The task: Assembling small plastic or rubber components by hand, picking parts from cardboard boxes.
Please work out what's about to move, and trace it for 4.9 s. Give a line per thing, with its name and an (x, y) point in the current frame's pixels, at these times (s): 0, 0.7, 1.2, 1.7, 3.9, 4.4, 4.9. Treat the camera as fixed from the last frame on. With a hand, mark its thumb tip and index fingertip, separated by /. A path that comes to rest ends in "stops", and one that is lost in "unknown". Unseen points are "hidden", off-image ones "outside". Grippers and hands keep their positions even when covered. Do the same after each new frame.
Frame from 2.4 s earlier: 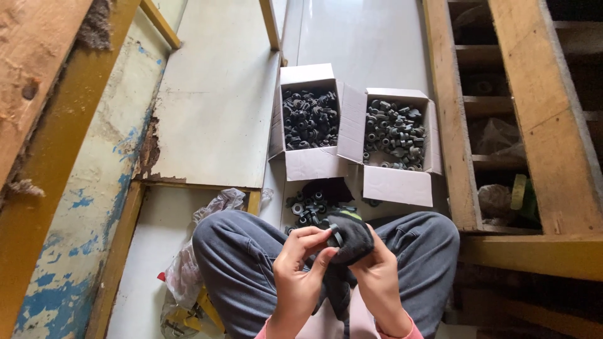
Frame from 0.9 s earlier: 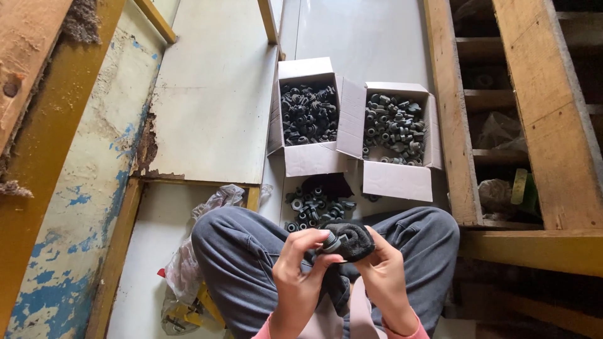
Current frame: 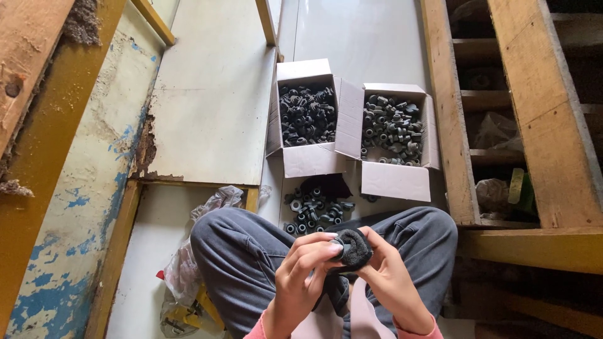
black and green cloth: (351, 252) (356, 257) (355, 260) (360, 260) hidden hidden (391, 207)
left hand: (332, 255)/(333, 250) (345, 262)/(346, 253) (341, 268)/(347, 268) (335, 266)/(324, 254) (383, 159)/(382, 155) (382, 142)/(385, 141) (394, 159)/(391, 157)
right hand: (344, 260)/(346, 247) (356, 251)/(365, 258) (352, 251)/(366, 260) (364, 247)/(345, 244) unknown

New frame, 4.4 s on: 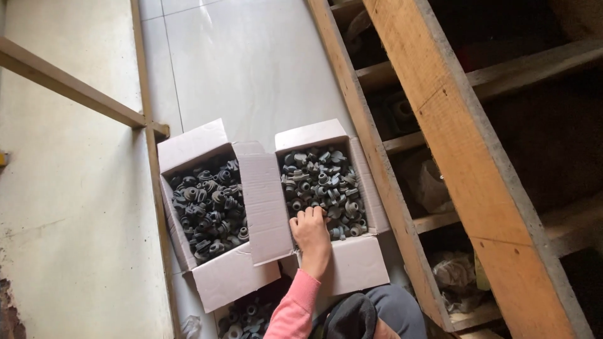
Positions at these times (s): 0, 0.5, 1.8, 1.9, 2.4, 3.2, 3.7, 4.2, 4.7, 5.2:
black and green cloth: hidden (348, 315) outside outside outside outside outside outside outside outside
small grey rubber part: hidden (330, 291) outside outside outside outside outside outside outside outside
left hand: (317, 217)/(320, 214) (323, 306)/(318, 306) outside outside outside outside outside outside outside outside

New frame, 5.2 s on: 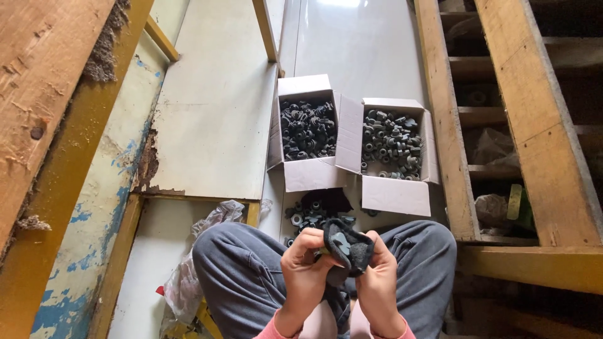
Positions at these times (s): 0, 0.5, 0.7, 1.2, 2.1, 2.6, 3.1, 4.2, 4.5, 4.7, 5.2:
black and green cloth: (347, 254) (335, 254) (332, 258) (348, 259) (342, 261) (349, 273) (354, 263) (354, 249) (353, 250) (355, 250) (347, 251)
small grey rubber part: (341, 244) (337, 239) (335, 244) (348, 250) (342, 245) (343, 248) (330, 239) (329, 246) (325, 245) (327, 244) (324, 240)
left hand: (340, 253)/(327, 247) (331, 247)/(326, 251) (332, 244)/(326, 248) (338, 254)/(338, 260) (328, 243)/(331, 240) (349, 265)/(350, 229) (339, 253)/(326, 226) (338, 248)/(334, 241) (334, 242)/(330, 244) (332, 248)/(336, 232) (326, 251)/(317, 229)
right hand: (348, 247)/(362, 258) (341, 257)/(341, 231) (344, 260)/(342, 235) (350, 257)/(341, 242) (348, 248)/(338, 235) (350, 242)/(340, 244) (370, 236)/(367, 239) (332, 254)/(334, 230) (339, 254)/(343, 241) (347, 251)/(347, 240) (344, 249)/(339, 241)

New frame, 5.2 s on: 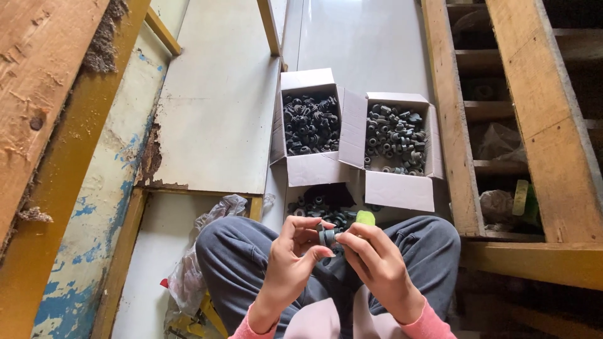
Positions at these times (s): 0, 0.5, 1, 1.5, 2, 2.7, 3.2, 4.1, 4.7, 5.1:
black and green cloth: (351, 247) (351, 248) (354, 250) (341, 269) (347, 252) (343, 241) (331, 238) (337, 254) (346, 245) (350, 238)
left hand: (329, 246)/(320, 224) (325, 242)/(324, 223) (331, 247)/(326, 225) (321, 244)/(337, 243) (326, 240)/(331, 232) (314, 243)/(314, 220) (319, 251)/(315, 224) (336, 255)/(330, 232) (322, 240)/(321, 218) (323, 252)/(329, 228)
right hand: (347, 245)/(342, 236) (344, 247)/(345, 238) (347, 250)/(359, 244) (341, 246)/(347, 229) (340, 240)/(350, 228) (354, 230)/(347, 225) (350, 261)/(332, 240) (340, 254)/(348, 251) (366, 235)/(371, 237) (373, 240)/(374, 238)

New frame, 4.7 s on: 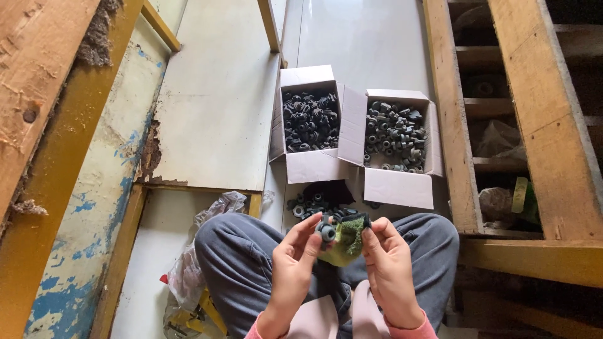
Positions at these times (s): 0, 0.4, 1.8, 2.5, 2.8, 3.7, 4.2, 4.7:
small grey rubber part: (327, 231) (333, 236) (338, 247) (336, 241) stops
left hand: (321, 238)/(320, 216) (322, 250)/(328, 226) (330, 250)/(333, 243) (335, 259)/(336, 228) (334, 249)/(329, 234) (325, 251)/(329, 239) (329, 247)/(332, 229) (333, 247)/(334, 228)
right hand: (365, 233)/(370, 235) (372, 238)/(373, 236) (356, 244)/(362, 244) (356, 251)/(363, 252) (352, 251)/(352, 250) (359, 242)/(356, 238) (354, 237)/(350, 238) (357, 236)/(348, 233)

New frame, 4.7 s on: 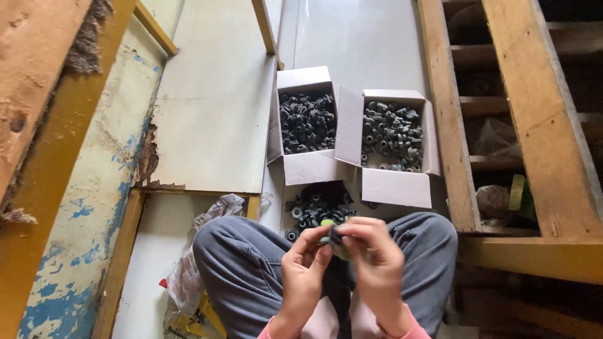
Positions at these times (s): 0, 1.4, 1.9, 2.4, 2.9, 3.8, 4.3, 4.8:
black and green cloth: (339, 248) (335, 258) (337, 254) (334, 257) (333, 258) (338, 256) (333, 258) (338, 241)
small grey rubber part: (331, 239) (325, 237) (321, 244) (327, 241) (324, 245) (333, 239) (328, 242) (317, 219)
left hand: (328, 247)/(329, 228) (319, 252)/(323, 223) (315, 255)/(318, 233) (315, 243)/(326, 235) (314, 244)/(315, 244) (323, 244)/(329, 232) (319, 248)/(331, 230) (313, 223)/(312, 216)
right hand: (352, 235)/(342, 232) (343, 256)/(339, 251) (353, 250)/(343, 236) (340, 248)/(341, 244) (336, 245)/(338, 246) (347, 251)/(343, 242) (348, 262)/(341, 259) (345, 238)/(334, 227)

